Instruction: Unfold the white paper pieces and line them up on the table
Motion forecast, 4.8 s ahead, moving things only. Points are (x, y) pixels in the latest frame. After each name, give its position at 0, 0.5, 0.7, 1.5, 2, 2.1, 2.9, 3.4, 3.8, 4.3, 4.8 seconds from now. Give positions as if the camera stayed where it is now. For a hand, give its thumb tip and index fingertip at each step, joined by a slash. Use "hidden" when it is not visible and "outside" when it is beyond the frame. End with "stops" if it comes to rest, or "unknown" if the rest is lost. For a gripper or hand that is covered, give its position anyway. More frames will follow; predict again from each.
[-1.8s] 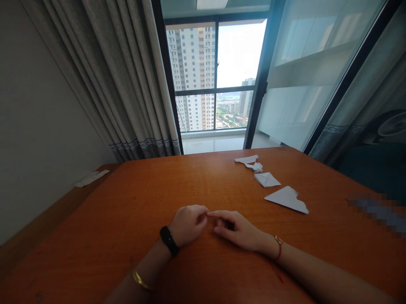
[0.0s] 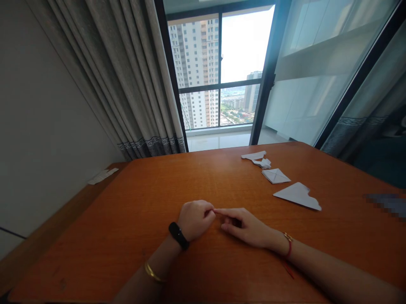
left hand: (211, 210)/(209, 219) (214, 210)/(221, 213) (213, 209)/(218, 211) (211, 209)/(213, 213) (208, 205)/(213, 203) (211, 207)/(217, 206) (211, 208)/(210, 215) (206, 205)/(210, 208) (212, 210)/(218, 211) (208, 207)/(212, 211) (211, 209)/(218, 208)

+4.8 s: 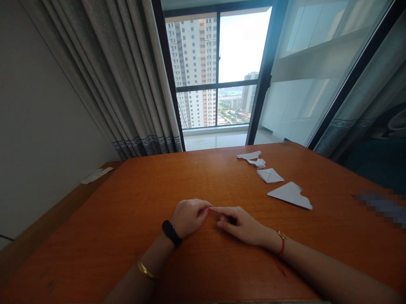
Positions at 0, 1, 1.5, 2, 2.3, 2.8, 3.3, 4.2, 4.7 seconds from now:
left hand: (206, 209)/(214, 208) (207, 212)/(213, 214) (208, 213)/(213, 215) (205, 210)/(208, 215) (205, 210)/(209, 215) (206, 210)/(211, 212) (207, 212)/(212, 214) stops

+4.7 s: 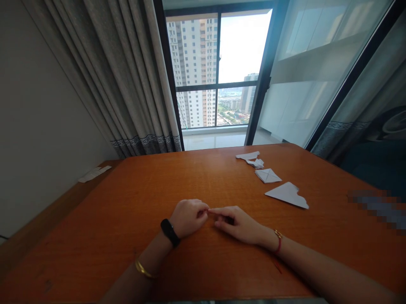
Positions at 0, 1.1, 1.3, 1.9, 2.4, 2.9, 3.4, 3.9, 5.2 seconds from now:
large triangular folded white paper: (287, 194) (287, 194) (287, 194) (287, 194) (287, 194) (287, 194) (281, 193) (242, 210) (202, 204)
square folded white paper: (268, 176) (268, 176) (268, 176) (268, 176) (268, 176) (268, 176) (268, 176) (249, 179) (244, 216)
small flat white paper scrap: (251, 162) (251, 162) (251, 162) (251, 162) (251, 162) (251, 162) (251, 162) (251, 162) (220, 172)
left hand: (202, 212)/(208, 216) (202, 210)/(204, 215) (201, 210)/(203, 216) (204, 211)/(209, 213) (201, 206)/(205, 207) (205, 210)/(211, 210) (206, 211)/(212, 212) (208, 211)/(213, 207) (212, 218)/(201, 185)
right hand: (215, 224)/(204, 211) (214, 224)/(203, 210) (214, 225)/(203, 210) (215, 222)/(206, 211) (219, 212)/(211, 206) (222, 208)/(217, 201) (274, 191)/(279, 180) (240, 195)/(240, 184) (224, 178)/(223, 168)

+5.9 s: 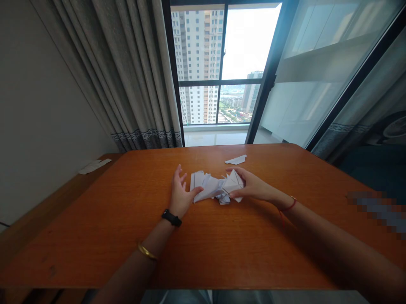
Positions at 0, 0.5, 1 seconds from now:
large triangular folded white paper: (206, 188) (194, 192) (202, 188)
square folded white paper: (233, 183) (207, 185) (215, 187)
narrow tapered white paper: (237, 160) (229, 167) (224, 177)
left hand: (199, 184)/(180, 166) (208, 201)/(198, 181) (200, 189)/(198, 172)
right hand: (228, 195)/(225, 172) (227, 169)/(232, 167) (226, 187)/(224, 183)

